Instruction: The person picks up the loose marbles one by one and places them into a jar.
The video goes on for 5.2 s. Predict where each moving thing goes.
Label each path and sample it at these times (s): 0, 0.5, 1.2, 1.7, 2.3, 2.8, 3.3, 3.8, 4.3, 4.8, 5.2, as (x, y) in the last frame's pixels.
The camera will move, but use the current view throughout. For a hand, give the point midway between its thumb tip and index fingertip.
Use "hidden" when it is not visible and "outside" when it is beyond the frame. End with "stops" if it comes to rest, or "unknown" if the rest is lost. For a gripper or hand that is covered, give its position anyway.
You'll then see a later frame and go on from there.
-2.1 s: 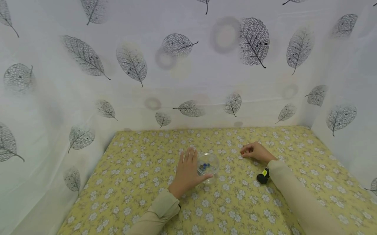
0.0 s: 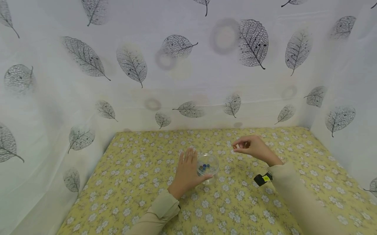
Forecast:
orange marble: (234, 148) (226, 149) (217, 153) (214, 155) hidden hidden hidden (212, 167) stops
right hand: (233, 149) (225, 152) (216, 154) (212, 156) (212, 157) (215, 156) (225, 150) (234, 143) (240, 139) (243, 139) (244, 139)

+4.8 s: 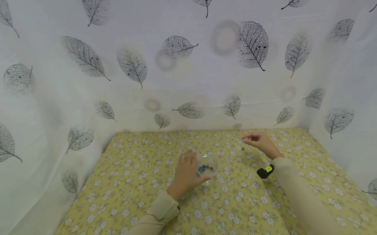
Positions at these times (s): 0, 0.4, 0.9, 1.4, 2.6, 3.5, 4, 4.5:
right hand: (243, 140) (244, 140) (244, 142) (243, 143) (241, 149) stops

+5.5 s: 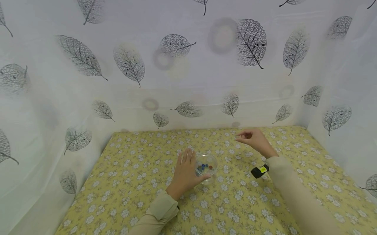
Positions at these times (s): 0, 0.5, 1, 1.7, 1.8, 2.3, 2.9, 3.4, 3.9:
olive-yellow marble: (237, 137) (230, 139) (221, 148) (213, 154) (212, 154) (207, 160) (201, 167) stops
right hand: (236, 139) (229, 141) (220, 150) (212, 156) (212, 157) (211, 159) (212, 159) (214, 158) (215, 156)

